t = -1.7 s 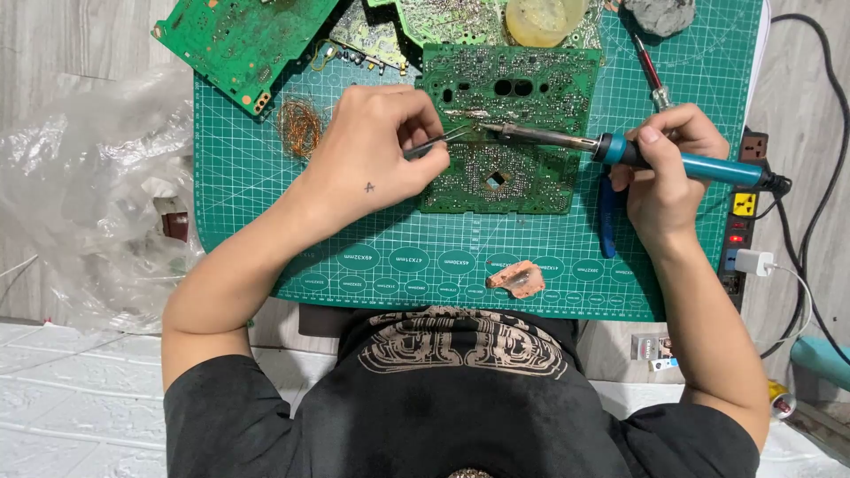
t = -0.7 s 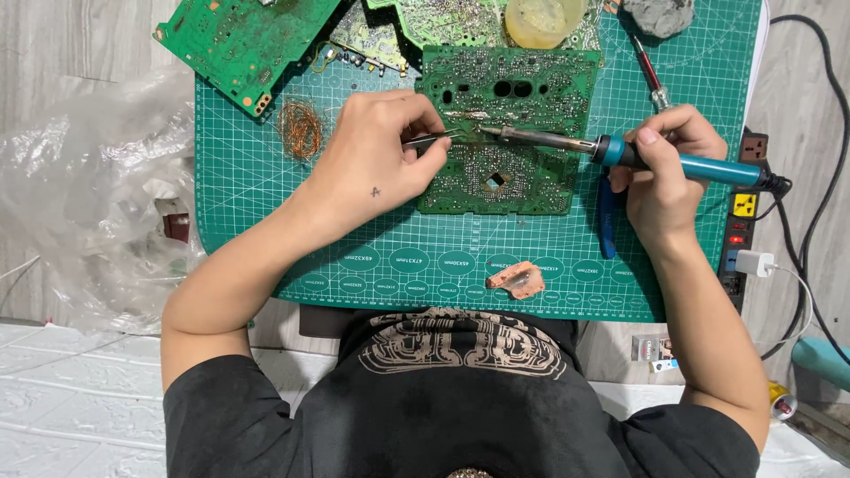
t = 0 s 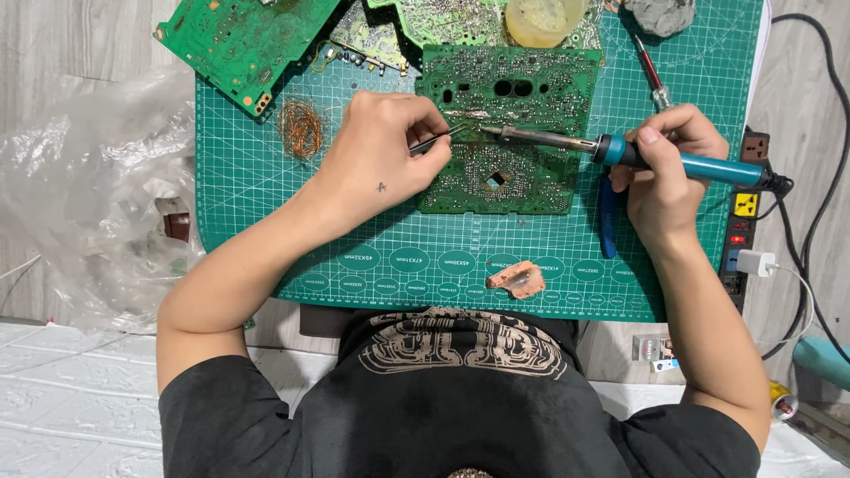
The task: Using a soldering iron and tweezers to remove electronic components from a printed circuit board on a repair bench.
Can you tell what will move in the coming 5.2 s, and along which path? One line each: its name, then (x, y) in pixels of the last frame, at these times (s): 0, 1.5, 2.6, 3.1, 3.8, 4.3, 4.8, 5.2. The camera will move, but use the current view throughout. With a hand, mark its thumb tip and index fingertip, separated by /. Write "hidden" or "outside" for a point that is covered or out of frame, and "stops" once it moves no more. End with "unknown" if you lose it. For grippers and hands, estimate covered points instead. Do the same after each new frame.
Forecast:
left hand: (443, 139)/(444, 142) (443, 138)/(449, 144) (441, 139)/(450, 150) (442, 135)/(448, 150) (455, 139)/(454, 151) (455, 127)/(439, 147) stops

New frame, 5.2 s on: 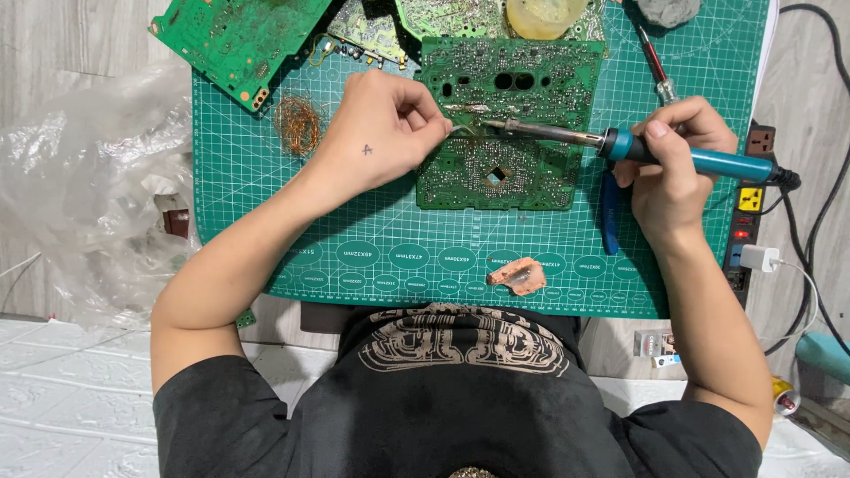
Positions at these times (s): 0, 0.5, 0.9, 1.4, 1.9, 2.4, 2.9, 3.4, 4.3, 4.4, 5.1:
left hand: (449, 121)/(432, 148) (454, 122)/(436, 146) (452, 124)/(443, 143) (451, 118)/(440, 140) (453, 124)/(442, 136) stops

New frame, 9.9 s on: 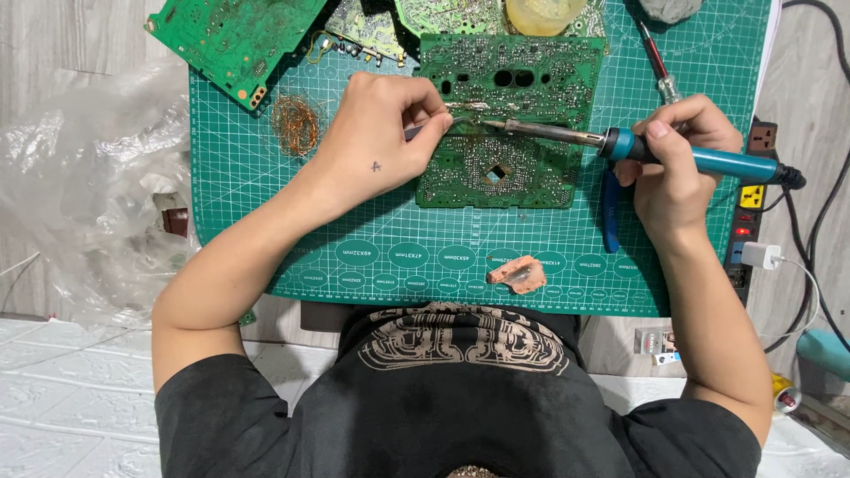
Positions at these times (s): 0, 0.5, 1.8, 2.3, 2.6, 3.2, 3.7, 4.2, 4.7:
teal soldering iron: (630, 146) (630, 145) (670, 120) (689, 114) (696, 109) (743, 97) (750, 98) (748, 90) (761, 86)
black curved tweezers: (414, 131) (415, 132) (396, 92) (392, 79) (399, 81) (412, 45) (419, 69) stops
left hand: (449, 119)/(438, 135) (450, 119)/(441, 134) (426, 71)/(422, 87) (420, 62)/(416, 71) (422, 66)/(418, 73) (410, 56)/(421, 36) (434, 71)/(446, 55) stops
right hand: (653, 121)/(650, 136) (654, 122)/(651, 136) (698, 83)/(685, 111) (756, 74)/(710, 101) (769, 74)/(721, 98) (817, 68)/(759, 95) (819, 60)/(767, 88) (813, 58)/(769, 85) (831, 59)/(780, 84)

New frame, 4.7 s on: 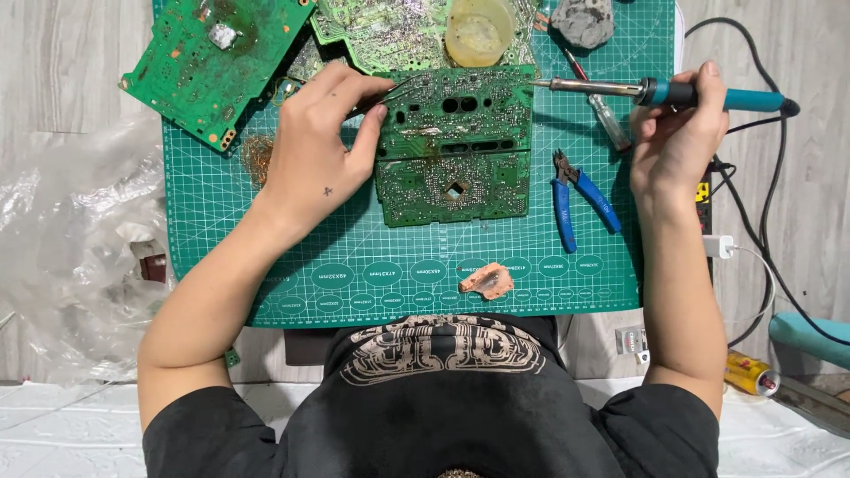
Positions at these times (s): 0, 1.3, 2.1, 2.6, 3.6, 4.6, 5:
teal soldering iron: (664, 93) (660, 114) (636, 133) (647, 126) (647, 123) (602, 116) (559, 138)
black curved tweezers: (371, 102) (352, 83) (364, 92) (357, 88) (364, 121) (327, 77) (329, 78)
left hand: (379, 103)/(389, 87) (351, 93)/(362, 80) (363, 95)/(374, 81) (358, 91)/(367, 79) (367, 123)/(373, 121) (321, 88)/(324, 84) (328, 91)/(331, 87)
right hand: (712, 67)/(679, 90) (715, 77)/(673, 101) (675, 91)/(647, 115) (693, 86)/(660, 111) (696, 81)/(663, 109) (650, 106)/(619, 104) (603, 148)/(572, 123)

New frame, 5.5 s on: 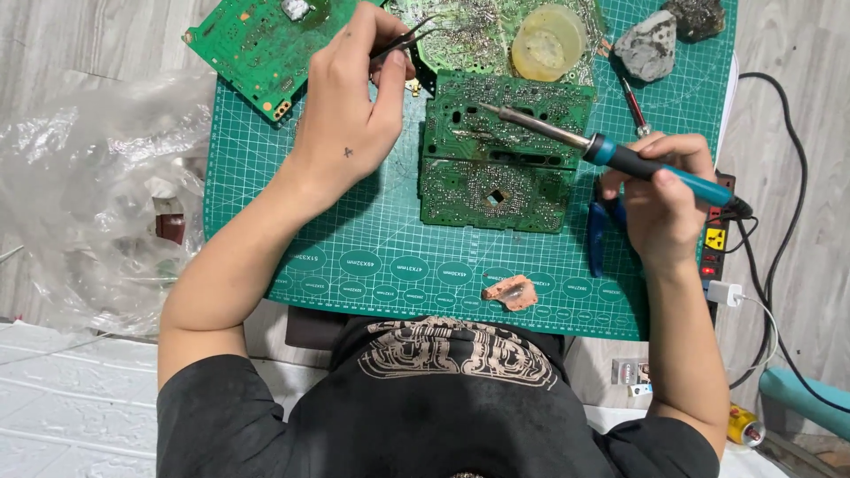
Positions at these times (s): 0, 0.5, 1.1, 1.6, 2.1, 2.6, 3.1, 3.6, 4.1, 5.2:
teal soldering iron: (611, 154) (690, 146) (700, 158) (679, 160) (717, 163) (706, 160) stops
black curved tweezers: (397, 44) (409, 53) (422, 68) (425, 68) (430, 70) (431, 75) stops
left hand: (396, 55)/(398, 50) (413, 66)/(411, 61) (434, 82)/(429, 78) (432, 86)/(430, 77) (427, 94)/(436, 74) (427, 98)/(439, 74) stops
right hand: (658, 174)/(651, 157) (762, 142)/(722, 149) (778, 127)/(731, 144) (752, 126)/(706, 143) (802, 134)/(749, 150) (790, 129)/(737, 146) (779, 126)/(729, 143) (781, 130)/(735, 146) stops

